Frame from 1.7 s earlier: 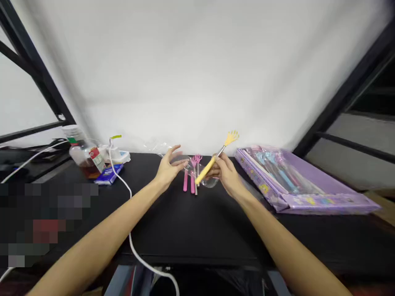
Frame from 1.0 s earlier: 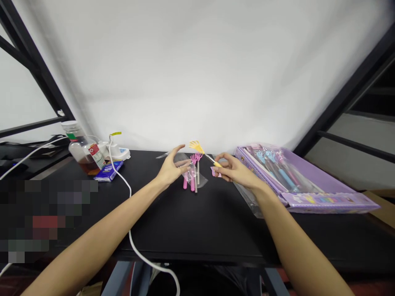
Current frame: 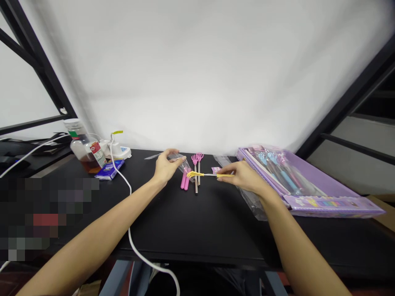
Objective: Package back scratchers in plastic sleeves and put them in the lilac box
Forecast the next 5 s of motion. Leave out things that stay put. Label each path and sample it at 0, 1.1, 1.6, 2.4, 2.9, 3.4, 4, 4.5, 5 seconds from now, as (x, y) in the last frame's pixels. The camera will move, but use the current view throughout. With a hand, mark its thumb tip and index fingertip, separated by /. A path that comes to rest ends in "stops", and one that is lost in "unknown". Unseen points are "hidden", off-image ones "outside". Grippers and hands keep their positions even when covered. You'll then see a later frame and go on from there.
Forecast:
yellow back scratcher: (211, 175) (214, 167) (218, 163) (209, 164) (204, 166) (201, 166) (198, 164) (186, 163) (185, 153)
clear plastic sleeve: (171, 157) (170, 157) (168, 155) (166, 154) (166, 155) (165, 155) (171, 155) (163, 148) (184, 153)
left hand: (187, 157)/(180, 152) (186, 157)/(180, 150) (185, 156)/(180, 149) (186, 155)/(181, 152) (189, 156)/(185, 152) (189, 153)/(184, 149) (192, 160)/(186, 148) (180, 159)/(177, 148) (200, 167)/(201, 161)
right hand: (218, 178)/(217, 176) (230, 167)/(226, 169) (232, 162)/(229, 165) (220, 164)/(216, 167) (209, 171)/(205, 168) (209, 173)/(206, 169) (206, 168)/(207, 169) (206, 180)/(201, 170) (200, 178)/(214, 174)

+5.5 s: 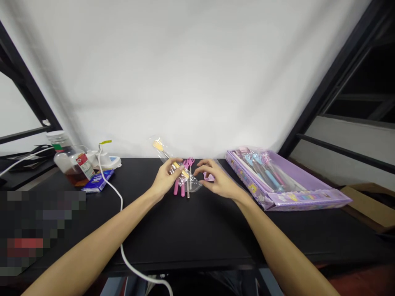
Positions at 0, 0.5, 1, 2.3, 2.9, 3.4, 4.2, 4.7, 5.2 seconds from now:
yellow back scratcher: (172, 161) (180, 162) (188, 179) (197, 216) (199, 219) (198, 219) (199, 219) (199, 219) (201, 222)
clear plastic sleeve: (173, 163) (177, 159) (187, 177) (204, 227) (206, 230) (207, 231) stops
small pink label card: (206, 175) (206, 175) (206, 175) (207, 175) (209, 173) (206, 175) (208, 173) (205, 168) (202, 168)
left hand: (186, 167)/(183, 161) (187, 166)/(188, 162) (185, 166)/(184, 155) (182, 172)/(185, 168) (186, 175)/(187, 169) (185, 170)/(186, 172) (178, 174)/(185, 175) (182, 175)/(187, 166) (184, 178)/(189, 161)
right hand: (200, 181)/(194, 176) (192, 178)/(198, 177) (199, 192)/(200, 189) (209, 176)/(208, 175) (206, 176)/(205, 169) (207, 178)/(205, 177) (207, 173)/(206, 172) (210, 171)/(205, 166) (200, 171)/(201, 172)

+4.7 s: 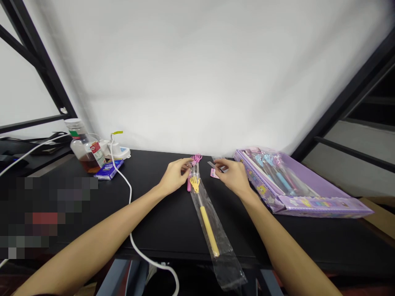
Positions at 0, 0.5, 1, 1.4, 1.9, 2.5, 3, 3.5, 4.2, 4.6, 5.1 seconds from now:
yellow back scratcher: (204, 215) (205, 217) (207, 220) (207, 219) (207, 220) (208, 221) (207, 222) (209, 224) (206, 216) (203, 188) (246, 161)
clear plastic sleeve: (211, 227) (212, 229) (213, 231) (214, 230) (214, 231) (213, 230) (214, 231) (214, 231) (211, 226) (207, 192) (250, 167)
small pink label card: (214, 165) (211, 165) (199, 165) (199, 165) (200, 167) (199, 169) (198, 171) (197, 174) (197, 168) (185, 146) (234, 123)
left hand: (189, 170)/(195, 161) (192, 173)/(198, 157) (191, 172)/(200, 157) (195, 174)/(201, 157) (195, 174)/(201, 159) (196, 173)/(200, 160) (196, 172)/(199, 160) (196, 175)/(200, 170) (200, 178)/(199, 156) (191, 158)/(186, 144) (221, 152)/(219, 138)
right hand: (218, 169)/(213, 163) (209, 167)/(209, 169) (202, 173)/(199, 172) (210, 166)/(205, 165) (209, 167)/(204, 166) (207, 170)/(201, 170) (203, 174)/(194, 172) (204, 169)/(204, 163) (205, 168)/(206, 164) (203, 181)/(210, 173) (242, 157)/(246, 152)

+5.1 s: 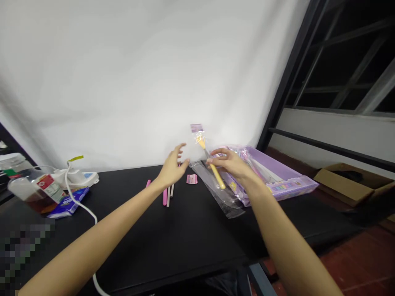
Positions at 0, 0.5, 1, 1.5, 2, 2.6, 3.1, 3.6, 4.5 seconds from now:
yellow back scratcher: (211, 164) (241, 166) stops
clear plastic sleeve: (214, 169) (243, 170) stops
small pink label card: (197, 128) (231, 143) (235, 146) stops
pink handle grip: (148, 183) (148, 183) (143, 198) (147, 188) (150, 180) (152, 182) (153, 185) (150, 184) (136, 185)
pink claw on telescopic metal rod: (173, 187) (173, 187) (173, 187) (176, 184) (181, 165) (187, 170) (186, 172) (188, 171) (181, 167)
clear plastic sleeve: (215, 191) (215, 191) (211, 188) (201, 210) stops
left hand: (189, 159)/(186, 145) (237, 189)/(237, 177) (165, 173)/(165, 174) (148, 191)/(156, 181) (153, 186)/(161, 173) (163, 179)/(168, 173) (165, 183)/(169, 174) (165, 183)/(167, 178) (158, 181)/(160, 177)
right hand: (208, 160)/(212, 154) (243, 168)/(241, 166) (190, 160)/(188, 160) (181, 193)/(176, 182) (178, 180)/(181, 175) (183, 153)/(179, 170) (181, 159)/(179, 172) (181, 159)/(188, 175) (192, 152)/(200, 160)

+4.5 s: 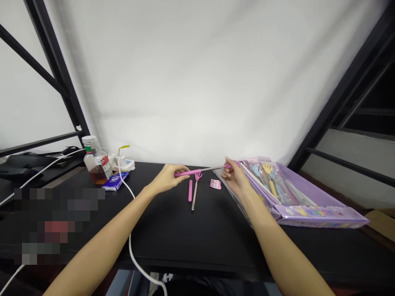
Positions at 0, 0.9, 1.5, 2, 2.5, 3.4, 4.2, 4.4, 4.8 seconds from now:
pink handle grip: (181, 174) (183, 178) (183, 177) (183, 175) (178, 184) (177, 185) (184, 184) (198, 182) (218, 193)
pink claw on telescopic metal rod: (214, 169) (210, 177) (210, 178) (212, 176) (209, 180) (207, 183) (214, 176) (225, 167) (226, 162)
left hand: (189, 176)/(190, 174) (185, 165)/(191, 179) (186, 166)/(191, 178) (184, 161)/(191, 172) (165, 152)/(183, 164) (169, 153)/(184, 169) (173, 154)/(187, 169) (174, 155)/(186, 169) (184, 160)/(193, 176)
right hand: (224, 157)/(229, 166) (212, 172)/(218, 179) (209, 180)/(211, 181) (211, 177)/(214, 179) (206, 184)/(210, 183) (204, 185)/(208, 186) (212, 178)/(217, 168) (222, 164)/(230, 157) (226, 155)/(229, 156)

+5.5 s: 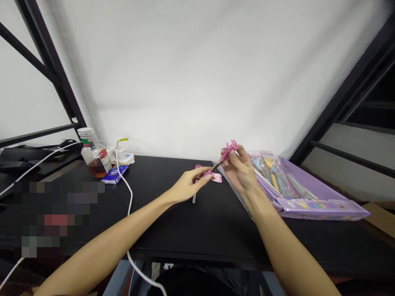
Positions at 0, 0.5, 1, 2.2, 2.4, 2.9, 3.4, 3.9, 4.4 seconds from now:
pink handle grip: (204, 174) (181, 165) (171, 168) (152, 157) (164, 162) (170, 161) (153, 156) (137, 153) (170, 170)
pink claw on telescopic metal rod: (223, 157) (211, 160) (210, 164) (220, 156) (213, 160) (206, 167) (218, 160) (222, 156) (208, 167)
left hand: (211, 175)/(214, 170) (197, 167)/(199, 161) (188, 167)/(198, 162) (173, 159)/(171, 160) (188, 164)/(186, 163) (194, 167)/(193, 168) (160, 157)/(159, 157) (162, 155)/(161, 157) (196, 170)/(192, 172)
right hand: (228, 151)/(229, 151) (211, 161)/(213, 154) (205, 161)/(208, 162) (249, 149)/(250, 155) (217, 156)/(219, 158) (198, 168)/(199, 169) (270, 150)/(275, 162) (272, 148)/(274, 158) (201, 165)/(207, 169)

